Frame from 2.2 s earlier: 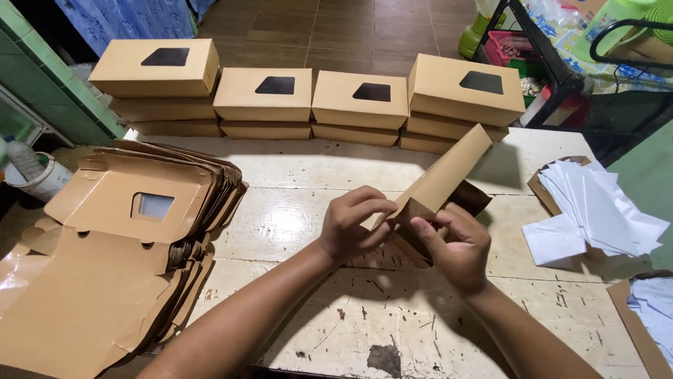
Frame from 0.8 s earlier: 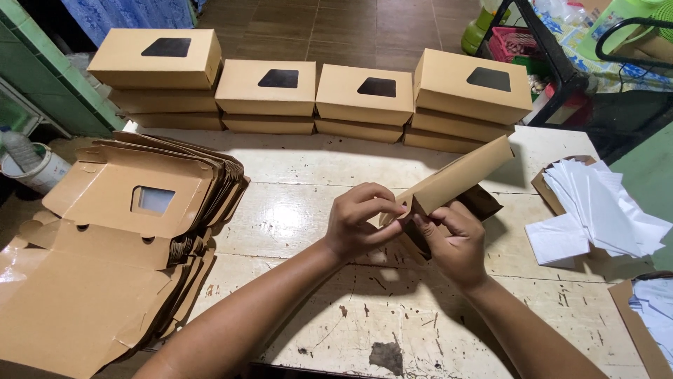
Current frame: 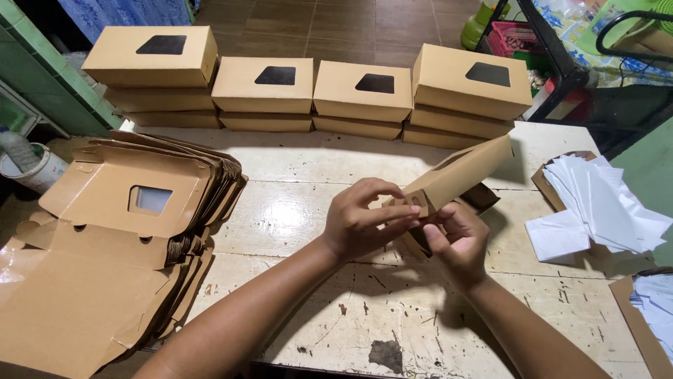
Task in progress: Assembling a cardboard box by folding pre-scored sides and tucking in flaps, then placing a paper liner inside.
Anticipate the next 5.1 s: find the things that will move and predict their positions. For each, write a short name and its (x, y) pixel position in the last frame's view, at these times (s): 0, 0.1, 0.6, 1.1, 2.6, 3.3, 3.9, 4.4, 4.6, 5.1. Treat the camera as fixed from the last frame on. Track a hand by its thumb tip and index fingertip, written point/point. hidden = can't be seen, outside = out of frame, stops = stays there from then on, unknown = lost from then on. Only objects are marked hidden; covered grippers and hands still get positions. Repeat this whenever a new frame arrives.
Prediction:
brown cardboard box with window lid: (450, 194) (450, 191) (427, 186) (409, 180) (386, 205) (378, 202) (399, 201) (411, 196) stops
white paper liner sheet: hidden hidden hidden hidden hidden (594, 216) (409, 199) (374, 238) stops
left hand: (410, 218)/(415, 211) (414, 226)/(423, 216) (390, 210)/(391, 166) (355, 159)/(344, 133) (350, 189)/(352, 183) (357, 184)/(358, 180) (354, 188)/(358, 181) (360, 191)/(367, 189) stops
right hand: (425, 223)/(427, 221) (426, 222)/(437, 226) (452, 200)/(440, 199) (440, 188)/(432, 173) (525, 201)/(528, 165) (604, 205)/(605, 209) (422, 228)/(424, 227) (376, 253)/(387, 255) (371, 252)/(391, 250) (374, 264)/(385, 248)

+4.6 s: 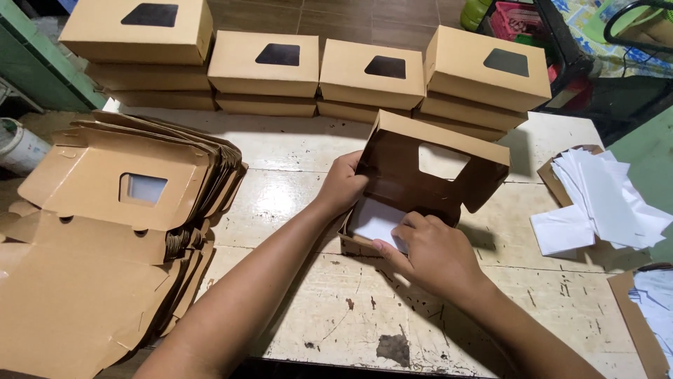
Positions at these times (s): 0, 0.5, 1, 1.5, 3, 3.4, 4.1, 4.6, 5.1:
brown cardboard box with window lid: (421, 186) (420, 188) (384, 195) (385, 192) (416, 187) (423, 182) (410, 171) (387, 147) (389, 167)
small white paper slip: hidden hidden hidden outside (378, 235) (387, 231) (402, 183) stops
left hand: (369, 179)/(377, 180) (365, 182)/(374, 179) (350, 180)/(359, 173) (362, 176)/(363, 173) (372, 173)/(376, 170) (374, 171)/(376, 178) (367, 149)/(367, 151) (350, 131)/(346, 139) (356, 153)/(359, 135)
right hand: (379, 245)/(396, 241) (381, 257)/(390, 239) (544, 210)/(544, 192) outside (380, 241)/(389, 240) (392, 241)/(390, 230) (437, 196)/(437, 193) (423, 200)/(446, 156) (428, 208)/(450, 137)

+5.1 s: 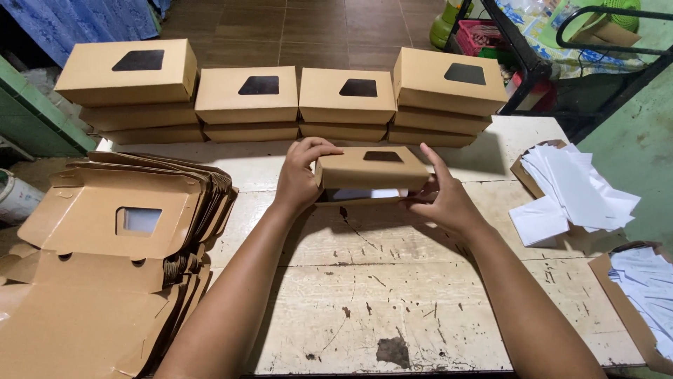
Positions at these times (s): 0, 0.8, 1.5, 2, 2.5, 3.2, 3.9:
brown cardboard box with window lid: (370, 177) (402, 200) (415, 196) (416, 202) (417, 202) (388, 196) (380, 207)
left hand: (338, 167)/(339, 150) (373, 220)/(384, 179) (361, 208)/(362, 201) (358, 212)/(359, 206) (361, 191)/(341, 196) (344, 199)/(359, 141) (348, 195)/(354, 173)
right hand: (410, 211)/(422, 144) (389, 236)/(375, 193) (389, 225)/(388, 181) (370, 227)/(379, 183) (375, 231)/(376, 189) (409, 186)/(420, 157) (374, 230)/(379, 181)

